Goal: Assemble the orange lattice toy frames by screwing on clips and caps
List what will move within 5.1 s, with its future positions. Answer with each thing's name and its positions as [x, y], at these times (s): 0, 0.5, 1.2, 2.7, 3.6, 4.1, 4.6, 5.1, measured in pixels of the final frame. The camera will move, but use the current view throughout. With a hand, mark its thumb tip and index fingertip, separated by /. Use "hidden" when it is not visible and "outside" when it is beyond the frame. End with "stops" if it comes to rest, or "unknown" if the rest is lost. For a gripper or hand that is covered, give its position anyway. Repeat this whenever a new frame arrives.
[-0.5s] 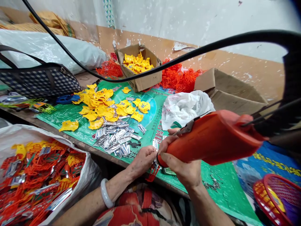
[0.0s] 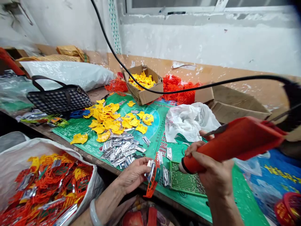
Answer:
red electric screwdriver: [233, 143] [216, 128] [228, 103] stops
orange lattice frame with clips: [152, 177] [145, 177] [136, 174] [145, 164] [145, 163] [150, 194] [150, 198] [148, 198]
yellow plastic cap: [142, 128] [142, 128] [144, 121] [168, 170] [165, 169] [152, 161] [154, 167] [154, 170]
left hand: [155, 171]/[156, 166] [149, 170]/[151, 164] [136, 166]/[138, 154] [155, 181]/[169, 166] [152, 184]/[169, 166] [153, 171]/[156, 168] [157, 170]/[157, 169] [156, 174]/[155, 173]
right hand: [193, 150]/[199, 141] [177, 158]/[182, 147] [140, 127]/[141, 125] [167, 193]/[166, 156] [157, 188]/[161, 158] [154, 164]/[151, 153] [155, 168]/[153, 159] [215, 152]/[240, 141]

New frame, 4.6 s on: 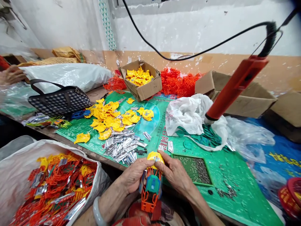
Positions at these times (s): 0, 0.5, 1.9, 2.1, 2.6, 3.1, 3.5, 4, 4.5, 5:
red electric screwdriver: [235, 88] [235, 88] [211, 136] [212, 137] [221, 134] [223, 132] [221, 133] [214, 135] [216, 137] [219, 137]
orange lattice frame with clips: [151, 188] [150, 189] [158, 196] stops
yellow plastic cap: [155, 159] [155, 162] [163, 167] stops
left hand: [157, 162]/[158, 161] [156, 166]/[156, 166] [166, 169]/[165, 174] stops
right hand: [156, 161]/[154, 152] [214, 141]/[240, 128] [182, 144]/[186, 145] [182, 145]/[186, 146] [186, 142]/[190, 143] [176, 147]/[184, 129] [173, 149]/[177, 149] [168, 151]/[170, 151] [169, 152]/[172, 155] [170, 152]/[174, 156]

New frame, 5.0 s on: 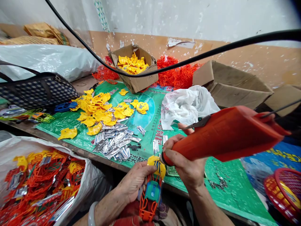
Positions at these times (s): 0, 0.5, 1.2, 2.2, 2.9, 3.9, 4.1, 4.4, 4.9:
red electric screwdriver: [223, 136] [216, 140] [221, 137] [229, 136] [238, 146] [223, 151] [247, 151] [225, 139] [215, 140]
orange lattice frame with clips: [151, 196] [150, 198] [151, 190] stops
yellow plastic cap: [156, 166] [156, 168] [155, 160] [155, 160] [154, 160] [154, 162] [155, 162] stops
left hand: [160, 168]/[161, 170] [159, 170]/[159, 176] [157, 164]/[159, 167] [159, 165]/[160, 166] [159, 163]/[158, 165] [158, 164]/[158, 167] [160, 166]/[160, 167] [156, 165]/[159, 170] [157, 164]/[160, 166]
right hand: [165, 150]/[169, 155] [163, 154]/[167, 156] [182, 143]/[186, 145] [185, 143]/[190, 143] [176, 154]/[190, 133] [168, 159]/[173, 158] [180, 158]/[190, 148] [183, 146]/[189, 146] [178, 148]/[181, 150]

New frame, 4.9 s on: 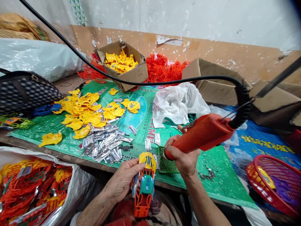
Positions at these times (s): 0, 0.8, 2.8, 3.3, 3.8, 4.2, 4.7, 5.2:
red electric screwdriver: [201, 135] [230, 132] hidden hidden [141, 150] outside [78, 102] [207, 106]
orange lattice frame with clips: [144, 191] [143, 190] hidden hidden [115, 187] [4, 198] hidden hidden
yellow plastic cap: [148, 161] [150, 163] hidden hidden [118, 158] [10, 179] hidden hidden
right hand: [167, 145]/[170, 148] [177, 143]/[184, 134] unknown

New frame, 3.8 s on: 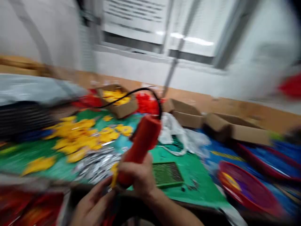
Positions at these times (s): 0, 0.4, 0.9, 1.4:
red electric screwdriver: [140, 148] [70, 128] [102, 122] [177, 127]
orange lattice frame with clips: [111, 204] [4, 215] hidden hidden
yellow plastic cap: [114, 174] [20, 191] hidden hidden
left hand: [110, 192]/[109, 179] [19, 205]/[26, 183] outside/[28, 217] [61, 178]/[65, 167]
right hand: [108, 168]/[118, 166] [16, 165]/[34, 157] [74, 142]/[84, 139] [164, 132]/[170, 131]

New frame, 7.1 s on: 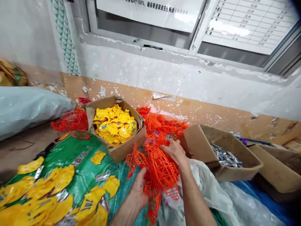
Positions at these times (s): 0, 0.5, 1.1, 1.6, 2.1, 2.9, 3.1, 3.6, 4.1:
bunch of orange lattice frames: [158, 166] [144, 177] stops
left hand: [148, 165]/[153, 164] [137, 185]/[135, 179] unknown
right hand: [161, 144]/[166, 143] [161, 172]/[165, 163] outside outside outside outside outside unknown

